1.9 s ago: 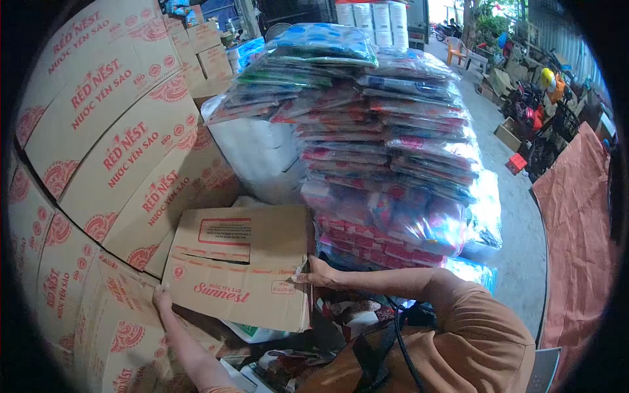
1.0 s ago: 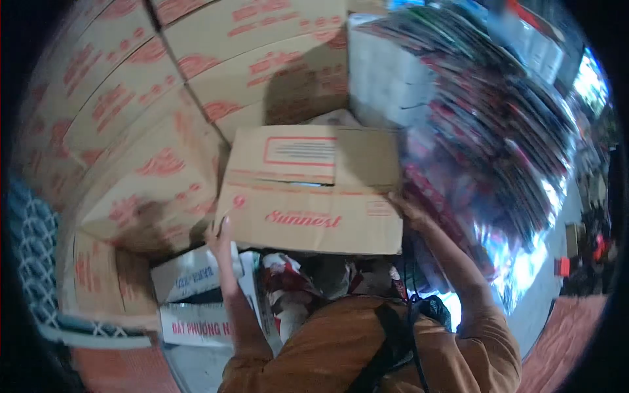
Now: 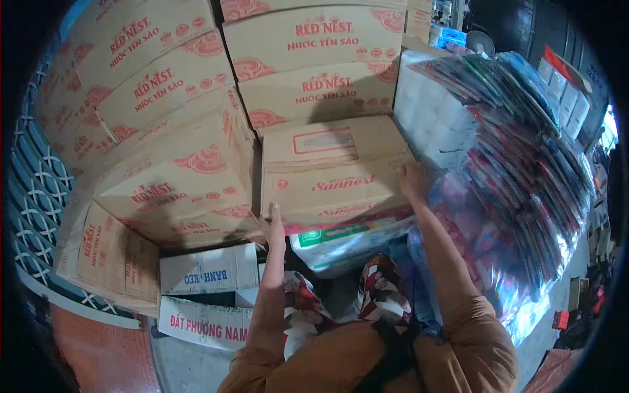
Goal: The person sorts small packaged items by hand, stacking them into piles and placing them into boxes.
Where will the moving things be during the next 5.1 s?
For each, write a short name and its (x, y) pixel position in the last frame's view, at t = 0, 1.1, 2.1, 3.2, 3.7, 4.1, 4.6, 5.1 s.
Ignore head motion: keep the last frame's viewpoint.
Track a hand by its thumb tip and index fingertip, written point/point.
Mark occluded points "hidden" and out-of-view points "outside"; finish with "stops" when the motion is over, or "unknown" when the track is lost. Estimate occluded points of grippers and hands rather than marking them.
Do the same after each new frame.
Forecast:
left hand: (276, 205)/(263, 207) (277, 215)/(263, 212) (272, 326)/(255, 320) (314, 301)/(314, 297) (322, 309)/(320, 306) (318, 311)/(317, 307) (332, 310)/(330, 303) (356, 298)/(350, 294)
right hand: (403, 167)/(409, 165) (405, 169)/(410, 165) (408, 177)/(413, 174) (407, 196)/(411, 184) (515, 94)/(513, 85) (521, 101)/(522, 94) (525, 97)/(525, 85) (531, 94)/(529, 88)

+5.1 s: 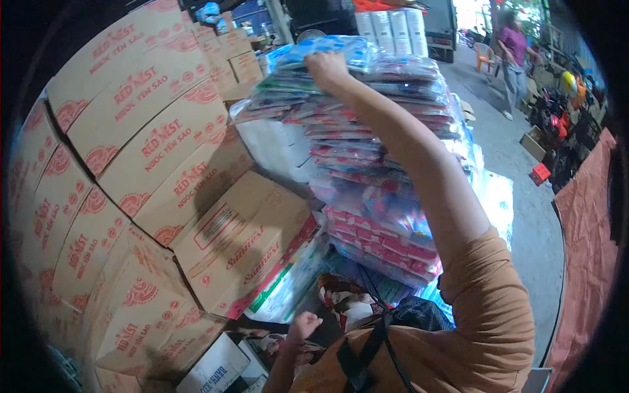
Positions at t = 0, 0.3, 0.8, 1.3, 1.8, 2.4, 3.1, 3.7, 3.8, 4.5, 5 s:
packet with bright blue dots: (324, 51) (311, 28) (210, 192) (213, 304) (188, 251) (201, 264) stops
packet with navy circles: hidden hidden hidden hidden hidden (303, 65) (325, 59) (307, 56) (288, 74) (244, 211) (244, 218)
left hand: (321, 321)/(315, 321) (304, 294)/(302, 292) (200, 289)/(226, 258) (216, 339)/(217, 326) (183, 284)/(178, 279) (198, 294)/(185, 287) (205, 264)/(186, 254) (243, 216)/(254, 212) (231, 211)/(254, 207) (233, 235)/(240, 227) (244, 254)/(229, 249)
right hand: (315, 67)/(312, 62) (321, 26)/(316, 21) (250, 173)/(235, 163) (261, 301)/(247, 293) (215, 252)/(209, 240) (226, 261)/(223, 257) (290, 76)/(287, 66) (309, 62)/(300, 55) (299, 83)/(287, 77) (281, 216)/(278, 200) (264, 228)/(262, 216)

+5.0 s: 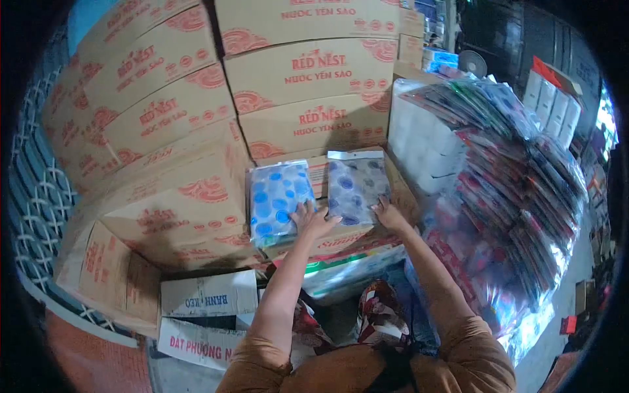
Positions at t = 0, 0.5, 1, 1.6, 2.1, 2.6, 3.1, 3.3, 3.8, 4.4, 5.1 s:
packet with navy circles: (504, 103) (504, 103) (504, 103) (504, 103) (485, 98) (482, 87) (332, 179) (247, 293) (203, 328) (237, 328) (237, 289)
left hand: (338, 221)/(325, 206) (338, 220)/(324, 209) (344, 212)/(343, 196) (411, 215)/(406, 198) (289, 220)/(283, 212) (254, 234)/(253, 229) (305, 275)/(301, 231) (292, 316)/(286, 297) (196, 361)/(195, 346) (225, 350)/(227, 345) (234, 338)/(237, 322)
right hand: (371, 210)/(375, 197) (372, 207)/(377, 198) (448, 140)/(448, 129) (503, 118)/(506, 109) (504, 109)/(503, 97) (510, 95)/(509, 89) (433, 188)/(429, 169) (300, 306)/(286, 302) (236, 318)/(237, 304) (258, 330)/(263, 323) (278, 301)/(274, 274)

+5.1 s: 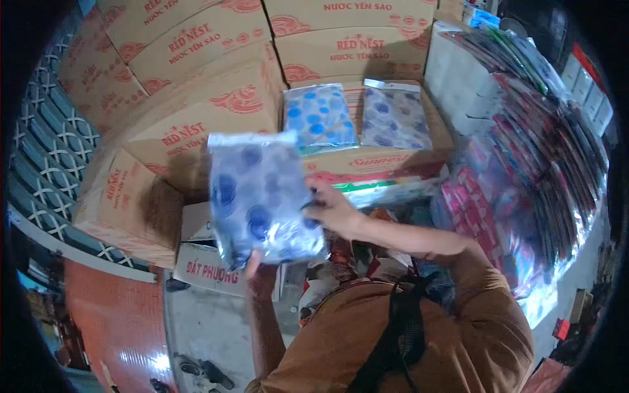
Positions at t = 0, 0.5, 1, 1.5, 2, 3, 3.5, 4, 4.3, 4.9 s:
packet with navy circles: (263, 198) (316, 118) stops
left hand: (254, 251)/(260, 234) (293, 169)/(282, 164) (279, 267)/(277, 263) (295, 254)/(294, 252) (300, 256)/(299, 256) (300, 277)/(302, 282) (296, 295)/(301, 296) (286, 284)/(291, 286) (285, 284)/(290, 287) (301, 227)/(305, 225)
right hand: (307, 208)/(306, 178) (348, 114)/(348, 100) (435, 211)/(433, 209) (438, 268)/(434, 266) (432, 265)/(431, 269) (425, 295)/(421, 295) (392, 283)/(389, 282) (346, 249)/(345, 250) (368, 258)/(365, 259) (467, 164)/(466, 162)

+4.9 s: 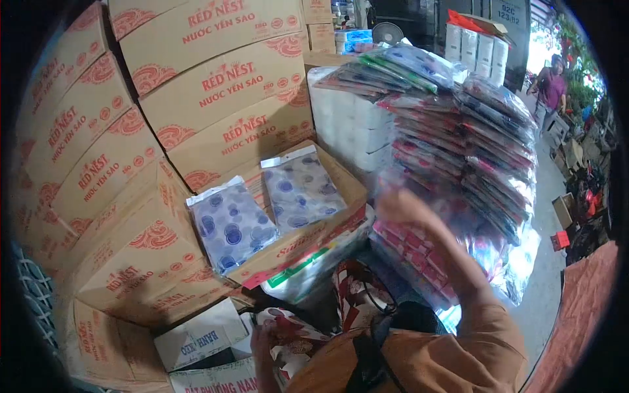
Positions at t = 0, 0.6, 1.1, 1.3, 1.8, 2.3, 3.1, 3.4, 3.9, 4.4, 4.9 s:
packet with navy circles: (423, 65) (424, 61) (310, 128) (297, 168) (301, 185) (309, 179) (313, 185) (313, 185) (313, 185) (313, 185) hidden
packet with green dots: (398, 72) (398, 72) (398, 72) (398, 72) (398, 72) (398, 72) (408, 60) (370, 67) (299, 171) (291, 174) (298, 176)
left hand: (263, 327)/(266, 323) (303, 222)/(302, 209) (276, 127)/(278, 122) (289, 185)/(275, 162) (297, 198)/(274, 192) (314, 169)/(293, 151) (373, 101)/(363, 107) (316, 69)/(331, 83) (279, 193)/(268, 181) (301, 195)/(280, 181) (295, 189)/(276, 170)
right hand: (383, 208)/(381, 205) (410, 58)/(409, 58) (329, 169)/(315, 160) (315, 210)/(314, 208) (324, 180)/(323, 174) (316, 151)/(315, 144) (420, 70)/(417, 69) (408, 86)/(397, 80) (336, 192)/(329, 190) (311, 203)/(304, 193) (313, 188)/(311, 170)

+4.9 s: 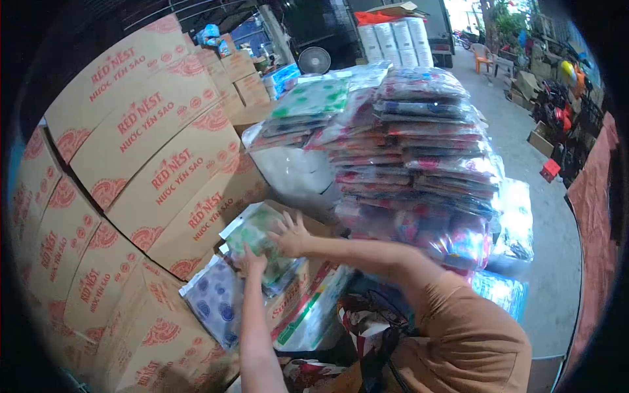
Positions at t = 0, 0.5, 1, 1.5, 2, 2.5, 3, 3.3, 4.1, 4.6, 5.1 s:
pink patterned packet with blue label: (423, 83) (411, 83) (387, 94) (317, 125) (245, 223) (254, 241) (257, 241) (263, 244) stops
packet with green dots: (313, 99) (313, 99) (313, 99) (313, 99) (313, 99) (313, 99) (313, 99) (313, 99) (270, 134) (189, 275) (214, 301)
left hand: (265, 253)/(242, 241) (318, 174)/(294, 150) (346, 125)/(353, 128) (275, 156)/(261, 139) (240, 242)/(223, 235) (276, 261)/(252, 241) (275, 261)/(253, 247) (265, 226)/(253, 208) (224, 208)/(251, 195) (187, 310)/(171, 291) (206, 307)/(186, 300)
right hand: (278, 248)/(270, 233) (420, 93)/(412, 84) (425, 85)/(420, 78) (358, 155)/(342, 144) (283, 240)/(274, 238) (277, 263)/(274, 248) (283, 263)/(279, 258) (269, 186)/(272, 178) (296, 137)/(285, 128) (237, 299)/(224, 301) (228, 317)/(222, 309)

